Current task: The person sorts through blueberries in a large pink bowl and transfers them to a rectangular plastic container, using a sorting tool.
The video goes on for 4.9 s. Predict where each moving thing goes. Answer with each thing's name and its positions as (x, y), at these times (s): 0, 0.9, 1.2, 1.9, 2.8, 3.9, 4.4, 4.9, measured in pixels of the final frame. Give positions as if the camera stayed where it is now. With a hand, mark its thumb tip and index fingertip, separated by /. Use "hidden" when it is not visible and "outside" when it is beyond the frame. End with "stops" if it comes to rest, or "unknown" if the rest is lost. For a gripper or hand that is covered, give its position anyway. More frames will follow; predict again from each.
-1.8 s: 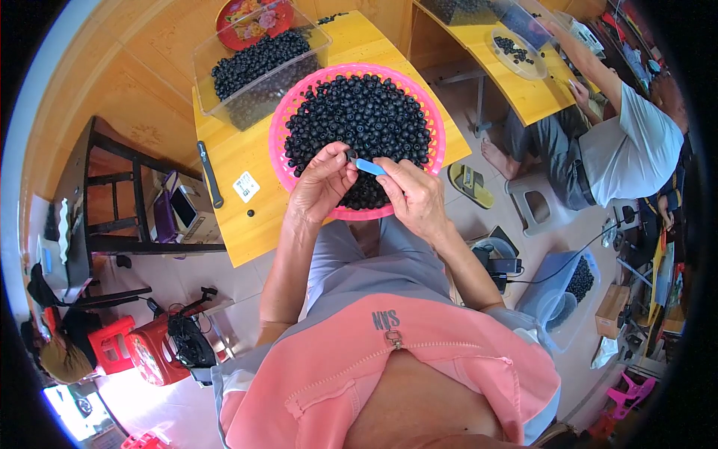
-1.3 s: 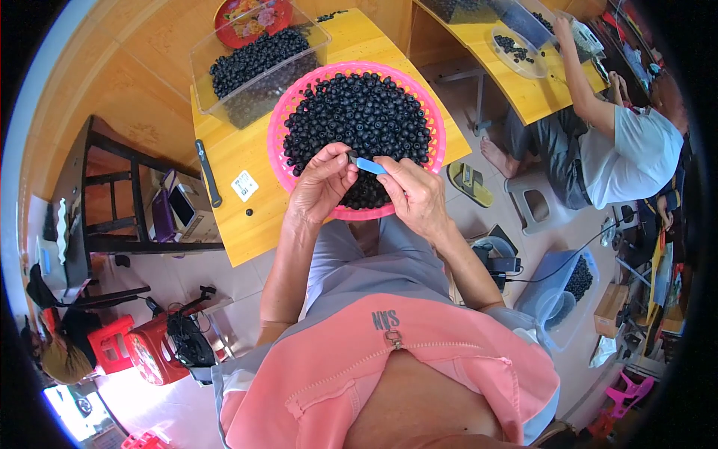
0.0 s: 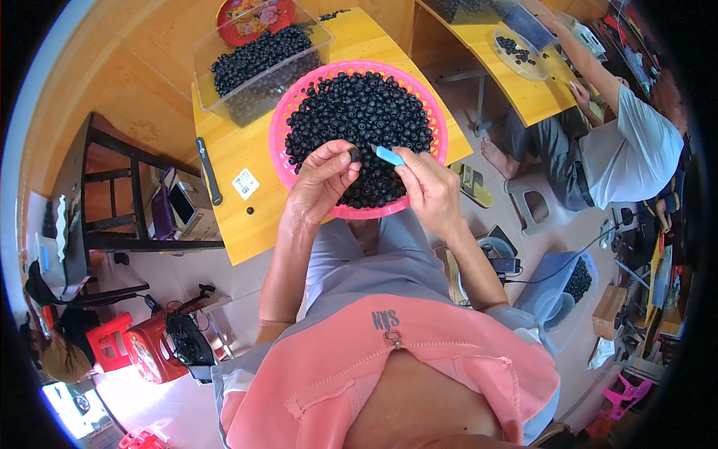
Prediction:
small blue-handled knife: (388, 155) (408, 133) (408, 134) (383, 166) (390, 148) (408, 136) stops
left hand: (344, 154)/(348, 145) (379, 183)/(381, 171) (384, 184)/(386, 176) (353, 155)/(357, 145) (351, 166)/(354, 159) (284, 68)/(287, 54) (377, 179)/(382, 169) (376, 168)/(373, 158)
right hand: (399, 169)/(400, 152) (415, 147)/(417, 136) (415, 146)/(417, 135) (394, 177)/(393, 160) (403, 161)/(403, 143) (416, 150)/(421, 137) stops

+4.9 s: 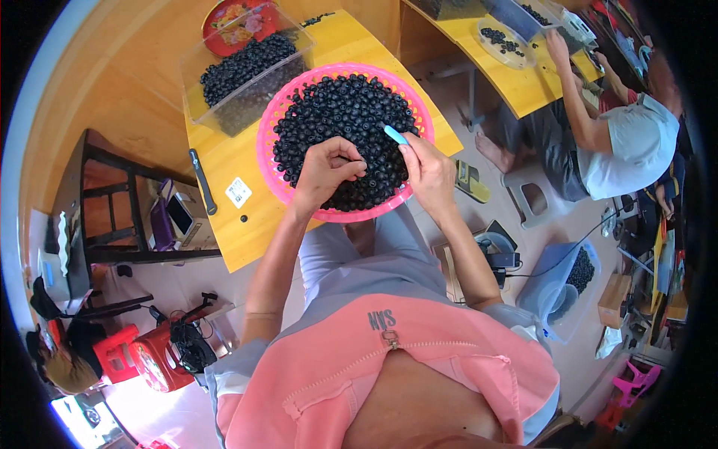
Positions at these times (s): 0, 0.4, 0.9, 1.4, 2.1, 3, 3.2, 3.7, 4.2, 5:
small blue-handled knife: (395, 135) (372, 164) (367, 169) (363, 171) (381, 161) (365, 177) (385, 149) (383, 141) (385, 140) (405, 129)
dark round berry: hidden (346, 154) (348, 159) (345, 166) (344, 164) (343, 172) (343, 188) hidden hidden hidden
left hand: (363, 170)/(360, 160) (338, 158)/(339, 147) (339, 160)/(339, 149) (335, 164)/(333, 158) (333, 165)/(331, 157) (330, 172)/(332, 165) (331, 185)/(334, 177) (243, 75)/(245, 65) (319, 129)/(312, 133) (371, 151)/(378, 148)
right hand: (404, 148)/(407, 137) (384, 174)/(381, 161) (383, 178)/(378, 162) (378, 180)/(373, 160) (392, 174)/(390, 155) (378, 186)/(374, 163) (394, 162)/(395, 143) (394, 153)/(398, 140) (394, 153)/(399, 139) (414, 141)/(414, 134)

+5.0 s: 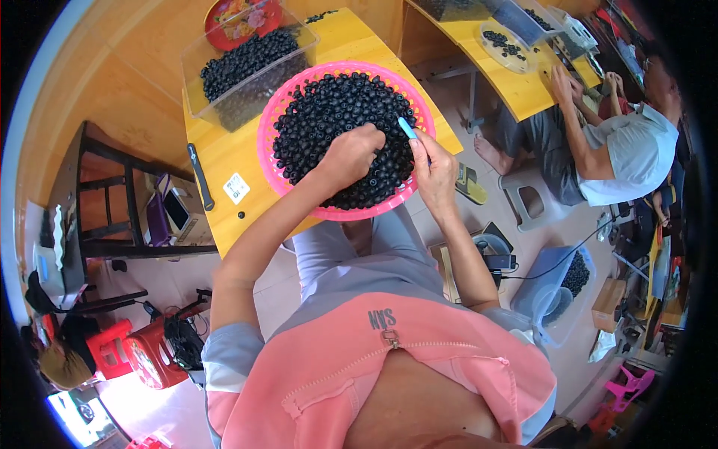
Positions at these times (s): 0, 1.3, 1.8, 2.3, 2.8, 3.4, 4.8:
small blue-handled knife: (407, 129) (369, 161) (394, 136) (385, 159) (374, 167) (387, 140) (389, 138)
dark round berry: hidden (351, 152) (353, 178) (355, 156) (354, 159) (312, 110) hidden
left hand: (372, 150)/(379, 147) (338, 149)/(344, 142) (337, 172)/(345, 164) (343, 156)/(347, 146) (342, 156)/(347, 147) (296, 110)/(299, 101) (365, 151)/(357, 141)
right hand: (415, 141)/(416, 134) (383, 170)/(378, 151) (400, 156)/(401, 138) (395, 173)/(395, 152) (385, 181)/(385, 157) (397, 154)/(401, 140) (397, 152)/(404, 139)

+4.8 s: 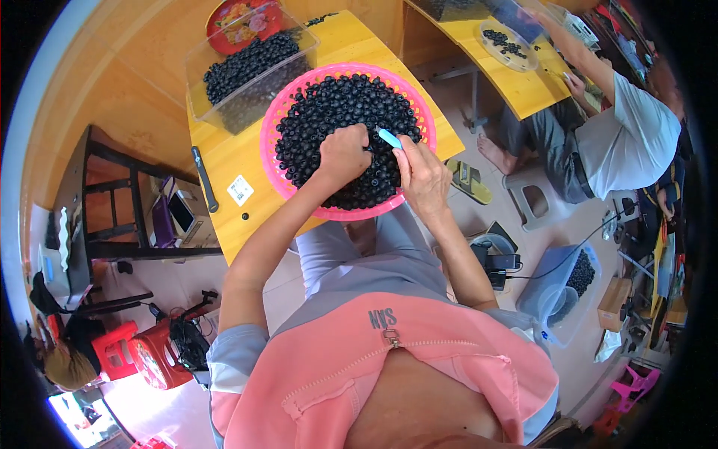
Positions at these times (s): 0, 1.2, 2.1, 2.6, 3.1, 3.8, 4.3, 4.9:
small blue-handled knife: (389, 138) (365, 164) (364, 170) (367, 170) (366, 167) (368, 167) (368, 164) (389, 138)
dark round berry: hidden (345, 152) (346, 160) (345, 166) (343, 162) (341, 159) (343, 170) hidden
left hand: (366, 152)/(358, 142) (336, 154)/(340, 142) (336, 160)/(338, 151) (334, 166)/(337, 159) (335, 171)/(330, 165) (333, 166)/(329, 155) (335, 176)/(333, 169) (239, 54)/(237, 42)
right hand: (398, 152)/(404, 139) (377, 176)/(375, 161) (378, 179)/(375, 160) (381, 177)/(376, 159) (381, 172)/(379, 157) (380, 180)/(378, 162) (382, 172)/(381, 155) (399, 152)/(403, 139)

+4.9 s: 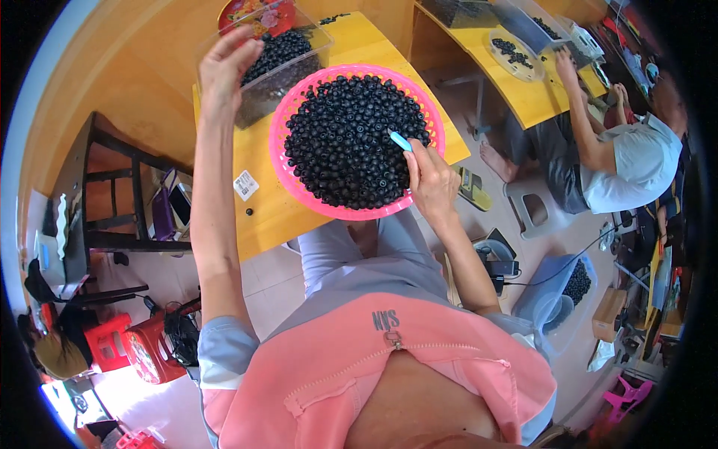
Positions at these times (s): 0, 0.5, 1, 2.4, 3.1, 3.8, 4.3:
small blue-handled knife: (401, 140) (402, 141) (402, 142) (381, 163) (404, 146) (402, 143) (411, 141)
dark round berry: hidden hidden hidden (364, 151) (351, 157) hidden hidden
left hand: (257, 47)/(255, 35) (348, 140)/(347, 131) (346, 138)/(350, 132) (354, 152)/(355, 145) (340, 158)/(340, 153) (255, 41)/(258, 32) (361, 131)/(364, 122)
right hand: (409, 154)/(414, 143) (409, 155)/(416, 143) (409, 155)/(416, 143) (391, 177)/(390, 161) (412, 161)/(412, 147) (410, 156)/(416, 143) (416, 153)/(420, 141)

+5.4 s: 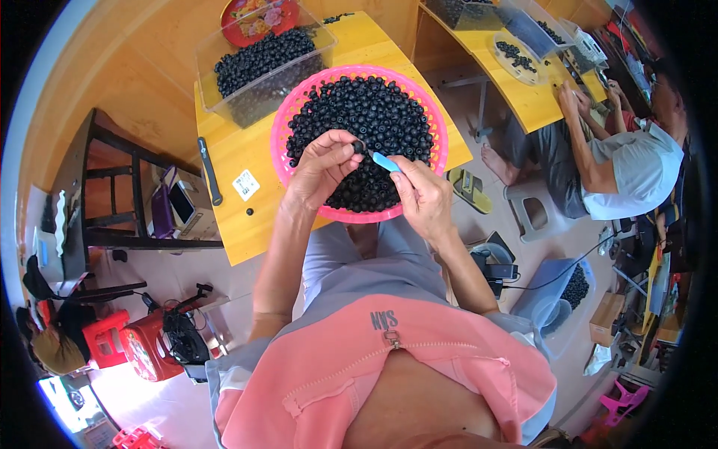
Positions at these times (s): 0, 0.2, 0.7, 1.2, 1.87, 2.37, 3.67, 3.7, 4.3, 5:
small blue-handled knife: (385, 162) (381, 163) (380, 165) (397, 151) (399, 150) (393, 147) (405, 144) (405, 146) (387, 163) (386, 164)
dark round berry: (359, 146) (363, 150) (363, 155) (361, 177) (360, 155) (272, 26) hidden hidden hidden hidden
left hand: (348, 148)/(350, 137) (352, 151)/(355, 141) (354, 156)/(354, 148) (351, 177)/(352, 167) (352, 159)/(349, 151) (268, 39)/(266, 27) (361, 137)/(368, 128) (361, 139)/(367, 130) (361, 148)/(366, 139) (360, 153)/(363, 145)
right hand: (395, 175)/(395, 161) (391, 176)/(391, 161) (395, 176)/(391, 160) (408, 168)/(408, 151) (407, 161)/(408, 150) (402, 161)/(407, 147) (415, 154)/(414, 144) (414, 156)/(413, 146) (398, 176)/(398, 160) (397, 177)/(398, 161)

